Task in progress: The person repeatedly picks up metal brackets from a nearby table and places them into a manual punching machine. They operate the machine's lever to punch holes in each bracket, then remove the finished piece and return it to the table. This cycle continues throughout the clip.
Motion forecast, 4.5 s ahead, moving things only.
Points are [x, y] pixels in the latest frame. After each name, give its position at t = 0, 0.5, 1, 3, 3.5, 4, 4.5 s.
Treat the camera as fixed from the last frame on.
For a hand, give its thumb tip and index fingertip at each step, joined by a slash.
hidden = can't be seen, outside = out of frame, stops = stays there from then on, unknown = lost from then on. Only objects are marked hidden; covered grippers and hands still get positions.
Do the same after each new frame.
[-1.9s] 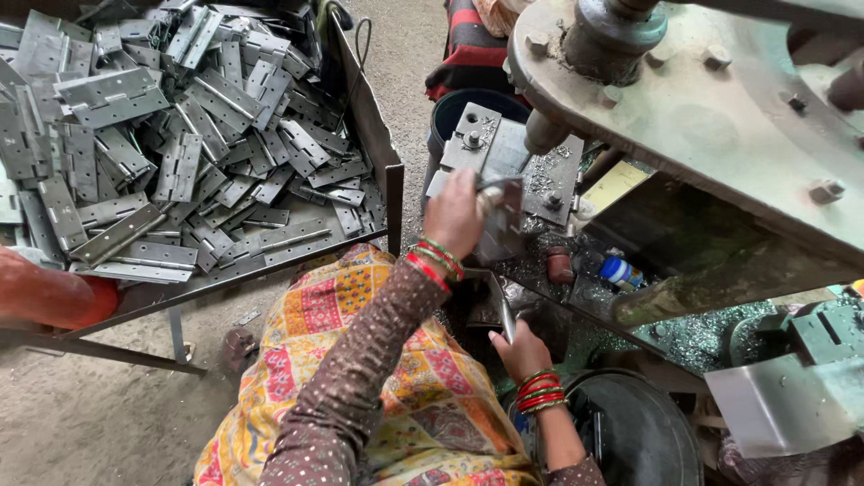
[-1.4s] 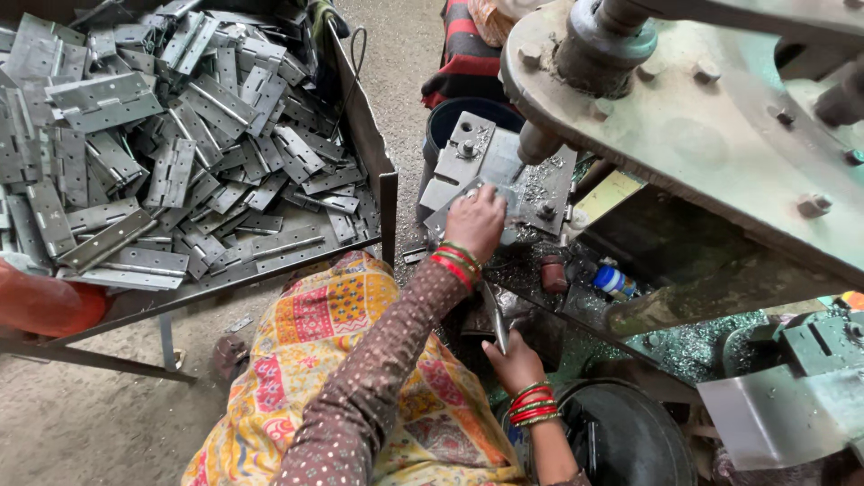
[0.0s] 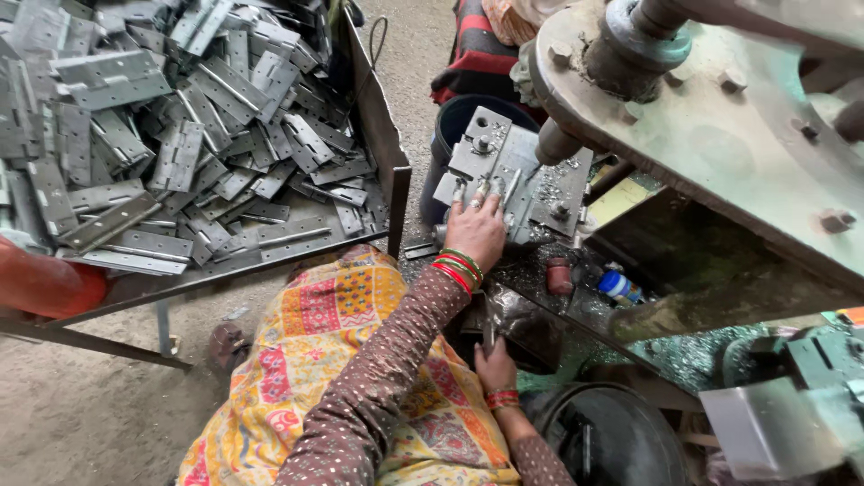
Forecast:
metal machine lever handle: [489, 328] [500, 327] [503, 321] hidden [543, 319] [521, 321] [513, 325]
steel hinge with holes: [506, 197] [513, 173] [514, 164] [527, 151] stops
steel hinge with holes: [138, 254] [138, 254] [138, 254] [138, 254] [157, 250] [297, 192] [499, 203]
left hand: [499, 219]/[497, 202] [504, 198]/[501, 184] [504, 206]/[499, 206] [308, 236]/[298, 228] [211, 255]/[202, 245] [326, 207]/[331, 183] [492, 262]/[505, 220]
right hand: [480, 341]/[496, 340] [489, 340]/[504, 341] [490, 347]/[512, 349] unknown

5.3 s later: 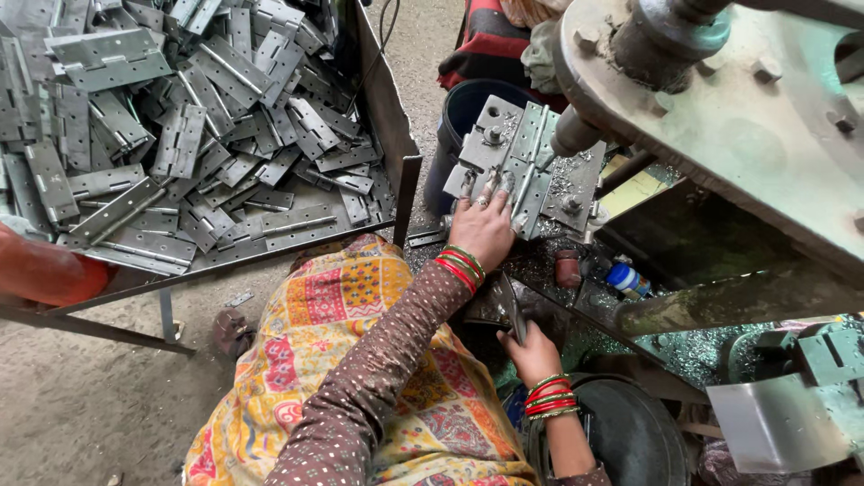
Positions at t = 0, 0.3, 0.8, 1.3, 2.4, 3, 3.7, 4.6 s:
metal machine lever handle: [517, 320] [502, 324] [515, 317] [506, 333] [502, 323] [520, 320] [517, 317] [507, 332]
steel hinge with holes: [521, 196] [522, 190] [523, 168] [520, 181] [547, 137] [534, 233] [510, 181] [522, 198]
left hand: [515, 222]/[505, 204] [507, 222]/[503, 202] [512, 207]/[505, 197] [503, 215]/[503, 204] [518, 175]/[516, 170] [516, 259]/[518, 246] [510, 202]/[477, 180] [513, 220]/[505, 209]

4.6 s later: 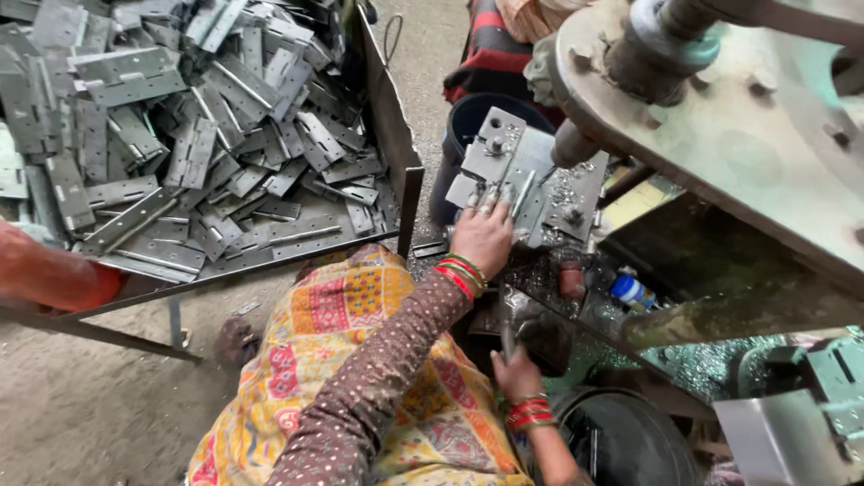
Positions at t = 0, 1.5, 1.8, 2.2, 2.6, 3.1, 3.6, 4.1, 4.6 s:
metal machine lever handle: [508, 336] [509, 324] [498, 322] [510, 332] [506, 332] [543, 333] [533, 327] [516, 324] [516, 322]
steel hinge with holes: [521, 201] [532, 158] [535, 152] [534, 150] [541, 143] stops
steel hinge with holes: [130, 221] [130, 221] [130, 221] [130, 221] [130, 221] [130, 221] [133, 233] [479, 185] [525, 195]
left hand: [513, 224]/[505, 212] [513, 202]/[509, 202] [513, 203]/[510, 202] [516, 189]/[511, 189] [505, 224]/[506, 219] [194, 223]/[158, 199] [166, 232]/[172, 220] [472, 195]/[468, 158] [525, 214]/[515, 191]
right hand: [495, 345]/[514, 341] [494, 338]/[510, 342] [485, 337]/[500, 337] [494, 346]/[509, 350] [493, 348]/[503, 342] [507, 330]/[517, 332] [509, 334]/[520, 341] [501, 341]/[513, 348] [502, 339]/[514, 343]

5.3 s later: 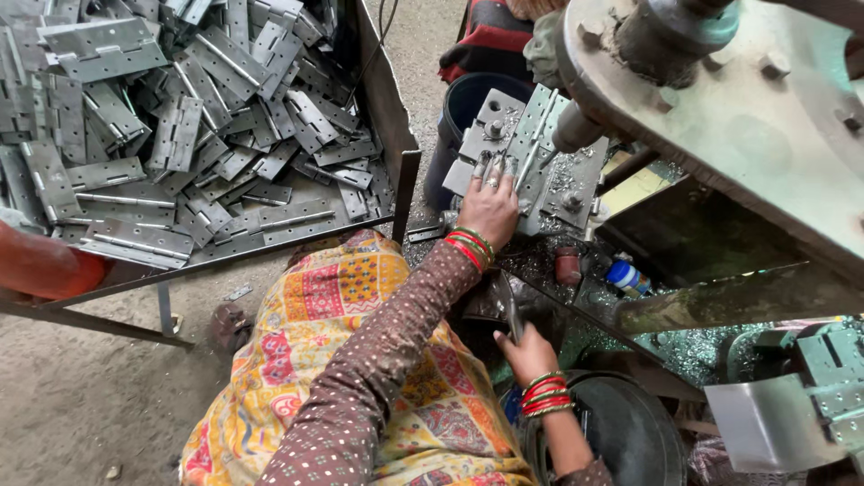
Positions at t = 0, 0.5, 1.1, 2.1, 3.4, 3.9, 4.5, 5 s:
steel hinge with holes: [525, 173] [519, 180] [519, 196] [521, 167] [536, 141] [545, 140] [532, 208] [506, 192]
left hand: [509, 205]/[504, 195] [505, 206]/[497, 203] [516, 243]/[523, 223] [506, 199]/[501, 192] [521, 177]/[516, 179] [522, 173]/[520, 173] [536, 219]/[536, 209] [495, 201]/[499, 188]

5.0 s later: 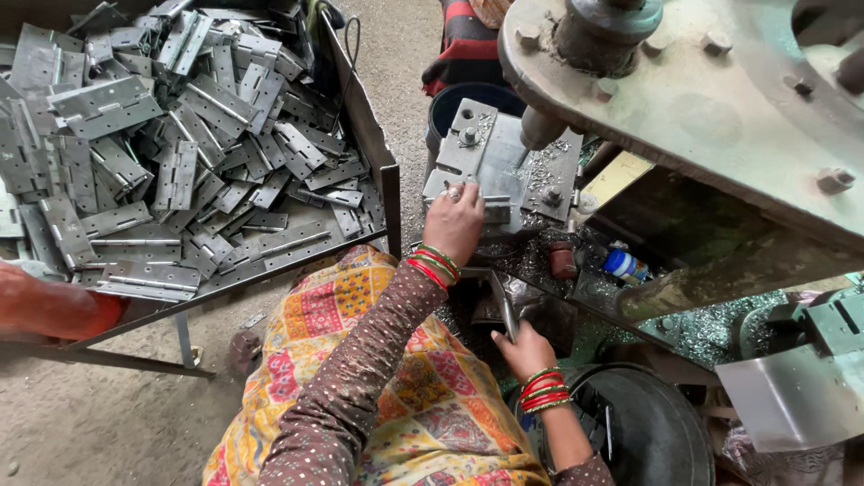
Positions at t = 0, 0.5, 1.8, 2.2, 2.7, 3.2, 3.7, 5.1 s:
metal machine lever handle: [509, 315] [509, 321] [490, 326] [510, 319] [506, 329] [501, 326] [499, 332] [540, 319]
steel hinge with holes: [479, 200] [492, 200] [496, 184] [501, 171] [503, 176] [517, 154] [509, 145] [518, 137]
steel hinge with holes: hidden hidden [200, 249] [200, 249] [200, 249] [200, 249] [200, 249] [139, 274]
left hand: [470, 209]/[473, 197] [491, 216]/[484, 195] [492, 210]/[485, 195] [489, 208]/[485, 197] [496, 206]/[490, 197] [497, 195]/[497, 188] [495, 182]/[492, 176] [224, 256]/[209, 248]
right hand: [493, 335]/[516, 338] [494, 335]/[516, 338] [484, 335]/[499, 338] [496, 341]/[516, 342] [494, 339]/[513, 337] [486, 337]/[502, 339] [489, 343]/[505, 344] [507, 324]/[521, 333]

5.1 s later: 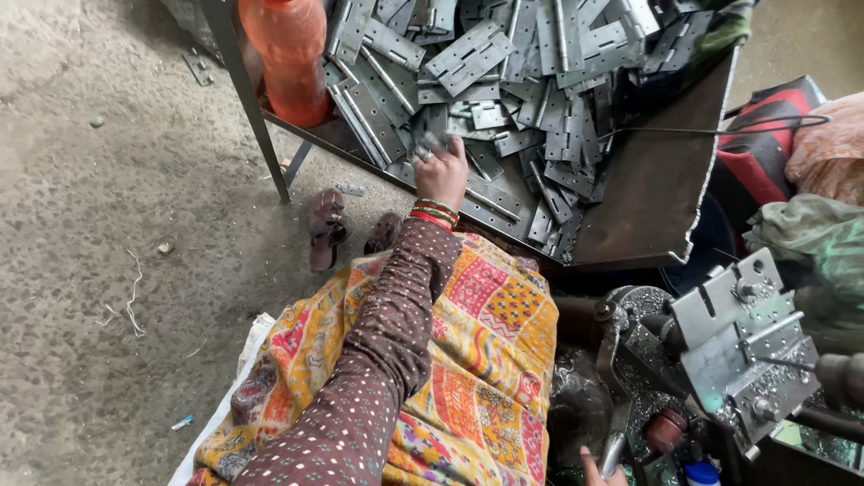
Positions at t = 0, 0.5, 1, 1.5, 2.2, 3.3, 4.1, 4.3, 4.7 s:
metal machine lever handle: [613, 450] [612, 442] [604, 432] [602, 431] [583, 422] [582, 426] [579, 417] [580, 423] [581, 412]
steel hinge with holes: [435, 135] [656, 192] [730, 279] [834, 439] [850, 411] [835, 383] [833, 377] [816, 377] [829, 372]
left hand: [448, 152]/[444, 134] [534, 162]/[530, 141] [622, 238]/[617, 224] [685, 372]/[697, 339] [707, 370]/[713, 350] [716, 354]/[716, 341] [713, 338]/[708, 324] [700, 340]/[694, 326] [715, 342]/[714, 327]
right hand: [579, 421]/[581, 438] [587, 440]/[586, 456] [581, 435]/[583, 454] [581, 432]/[589, 448] [557, 419]/[565, 432] [568, 428]/[573, 441] [560, 416]/[568, 427] stops

